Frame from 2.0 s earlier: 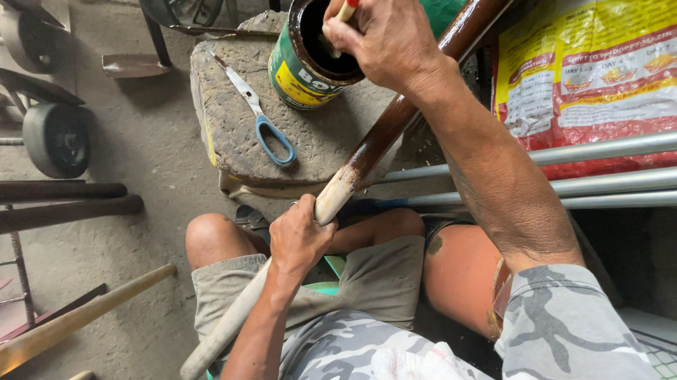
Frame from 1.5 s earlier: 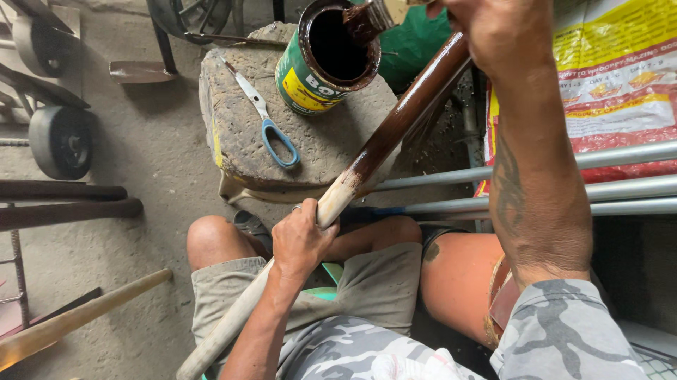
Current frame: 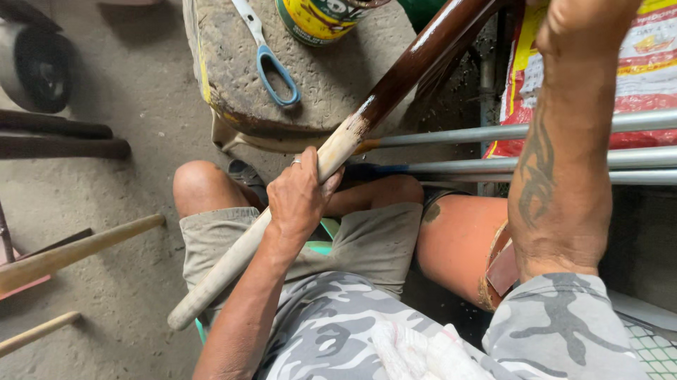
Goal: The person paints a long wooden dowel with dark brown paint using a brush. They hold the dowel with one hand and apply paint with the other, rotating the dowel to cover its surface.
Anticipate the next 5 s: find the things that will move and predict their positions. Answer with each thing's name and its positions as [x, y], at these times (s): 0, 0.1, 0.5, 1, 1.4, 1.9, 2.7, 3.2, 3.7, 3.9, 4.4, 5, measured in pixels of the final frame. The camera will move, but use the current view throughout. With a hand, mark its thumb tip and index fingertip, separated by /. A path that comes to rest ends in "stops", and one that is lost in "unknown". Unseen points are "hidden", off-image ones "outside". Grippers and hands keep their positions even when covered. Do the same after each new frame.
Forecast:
long wooden dowel, partly painted brown: [354, 127] [354, 126] [358, 128] [352, 134] [350, 138] [349, 133] [353, 133] [345, 138] [341, 133] stops
paintbrush with red-tipped wooden handle: hidden hidden [436, 160] [412, 181] [453, 124] [422, 160] [397, 202] [466, 112] [390, 183] [404, 180] [425, 148] [467, 115]
left hand: [340, 172]/[313, 165] [340, 172]/[311, 166] [340, 176]/[311, 170] [332, 178]/[310, 170] [329, 182]/[308, 171] [330, 186]/[313, 170] [337, 184]/[335, 166] [338, 174]/[325, 160] [336, 170]/[309, 164] [328, 177]/[313, 163] [326, 180]/[317, 163] [329, 178]/[306, 165]

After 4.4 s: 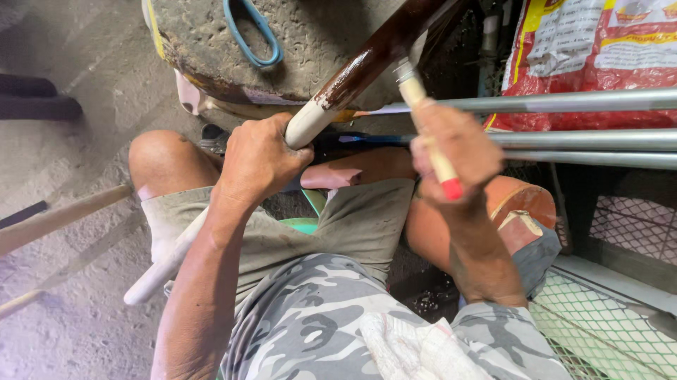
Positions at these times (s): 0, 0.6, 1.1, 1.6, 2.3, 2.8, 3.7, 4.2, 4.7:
long wooden dowel, partly painted brown: [324, 103] [324, 102] [321, 100] [322, 101] [326, 102] [337, 100] [340, 97] [349, 102] [335, 87]
paintbrush with red-tipped wooden handle: [424, 118] [477, 81] [378, 176] [453, 81] [488, 68] [389, 170] [403, 152] [482, 69] [452, 69]
left hand: [308, 151]/[298, 131] [311, 149]/[285, 133] [309, 148]/[284, 130] [308, 147]/[291, 127] [309, 149]/[292, 129] [312, 144]/[294, 131] [315, 152]/[297, 134] [321, 165]/[306, 140] [313, 142]/[291, 122]
right hand: [424, 137]/[431, 107] [482, 91]/[477, 66] [386, 183]/[384, 160] [450, 102]/[456, 72] [484, 78]/[489, 48] [394, 178]/[392, 154] [410, 161]/[406, 137] [482, 86]/[487, 61] [446, 88]/[454, 61]

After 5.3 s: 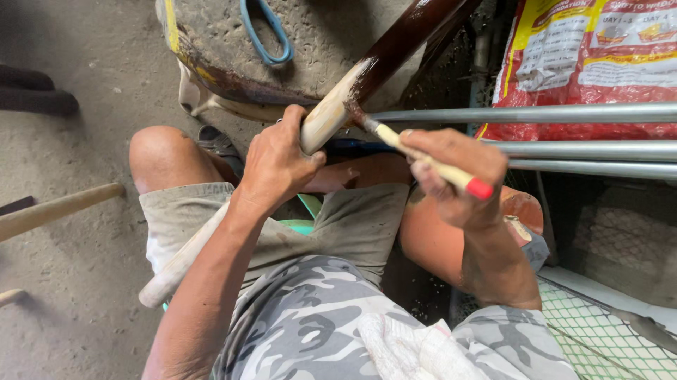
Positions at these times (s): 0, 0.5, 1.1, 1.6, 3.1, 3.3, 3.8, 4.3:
long wooden dowel, partly painted brown: [342, 99] [343, 99] [346, 97] [351, 99] [357, 100] stops
paintbrush with red-tipped wooden handle: [413, 150] [489, 68] [421, 145] [453, 95] [445, 110] [484, 75] [380, 169] [480, 81]
left hand: [323, 154]/[304, 120] [333, 165]/[312, 165] [332, 142]/[305, 128] [335, 147]/[308, 131] [327, 157]/[313, 139] stops
right hand: [419, 156]/[412, 135] [480, 78]/[484, 56] [424, 149]/[419, 126] [447, 115]/[452, 86] [446, 112]/[441, 97] [480, 79]/[480, 63] [380, 181]/[377, 156] [477, 80]/[471, 65]

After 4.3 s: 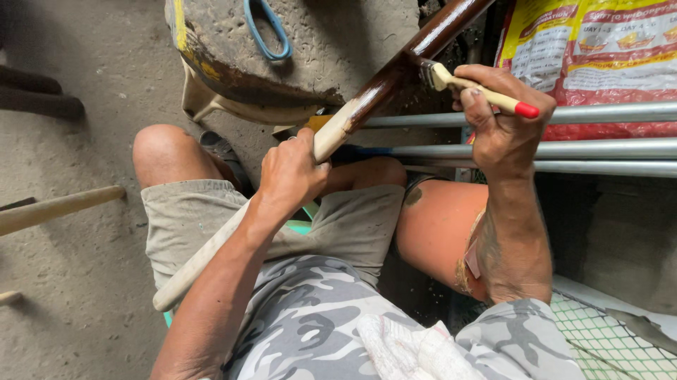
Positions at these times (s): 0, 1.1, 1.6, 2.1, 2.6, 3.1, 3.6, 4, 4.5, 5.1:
long wooden dowel, partly painted brown: [354, 110] [354, 90] [354, 89] [352, 91] [353, 92] [347, 97] [352, 94] [351, 92] [349, 95] [347, 98]
paintbrush with red-tipped wooden handle: [469, 85] [420, 97] [470, 52] [380, 127] [460, 35] [374, 141] [463, 66] [395, 156] [455, 91] [485, 55]
left hand: [325, 161]/[309, 147] [341, 141]/[317, 101] [341, 143]/[319, 101] [339, 142]/[318, 103] [339, 142]/[318, 104] [341, 143]/[319, 105] [338, 143]/[319, 104] [338, 141]/[316, 100] [341, 139]/[314, 99] [335, 147]/[309, 112]
right hand: [466, 85]/[460, 72] [418, 103]/[421, 80] [467, 47]/[455, 37] [376, 141]/[377, 113] [450, 20]/[441, 17] [370, 152]/[368, 128] [450, 73]/[452, 51] [398, 167]/[396, 144] [450, 95]/[453, 71] [477, 58]/[475, 41]

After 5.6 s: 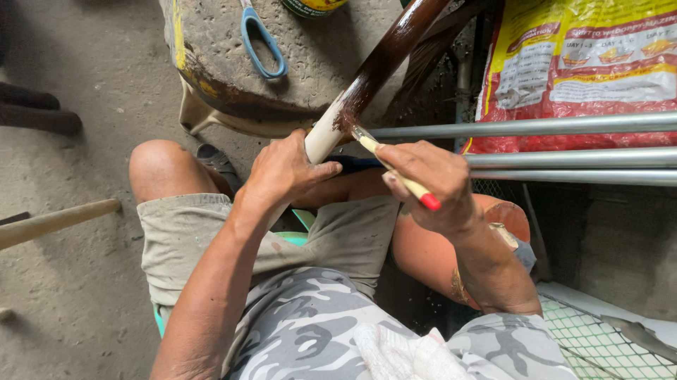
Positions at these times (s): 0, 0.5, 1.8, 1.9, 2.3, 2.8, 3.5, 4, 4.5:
long wooden dowel, partly painted brown: [342, 113] [342, 116] [357, 105] [356, 107] [356, 108] [355, 112] stops
paintbrush with red-tipped wooden handle: [387, 160] [461, 71] [401, 146] [403, 146] [471, 75] [401, 147] [407, 99] [442, 73] [480, 92]
left hand: [336, 169]/[303, 149] [330, 182]/[326, 166] [318, 143]/[318, 142] [319, 144]/[318, 141] [320, 149]/[320, 138] [321, 158]/[321, 147] [325, 156]/[321, 143] stops
right hand: [391, 170]/[389, 149] [458, 75]/[459, 57] [399, 154]/[400, 133] [407, 157]/[404, 136] [469, 71]/[463, 60] [401, 148]/[398, 131] [404, 101]/[407, 87] [435, 63]/[427, 66] [478, 85]/[468, 78]

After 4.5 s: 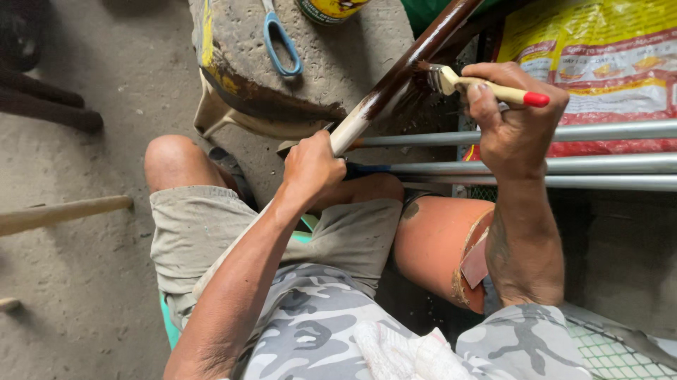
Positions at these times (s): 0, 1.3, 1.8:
long wooden dowel, partly painted brown: [363, 114] [346, 109] [352, 111]
paintbrush with red-tipped wooden handle: [478, 85] [400, 112] [441, 31]
left hand: [332, 156]/[325, 146] [319, 149]/[313, 139] [323, 154]/[317, 142]
right hand: [476, 78]/[467, 73] [389, 110]/[386, 99] [430, 22]/[429, 25]

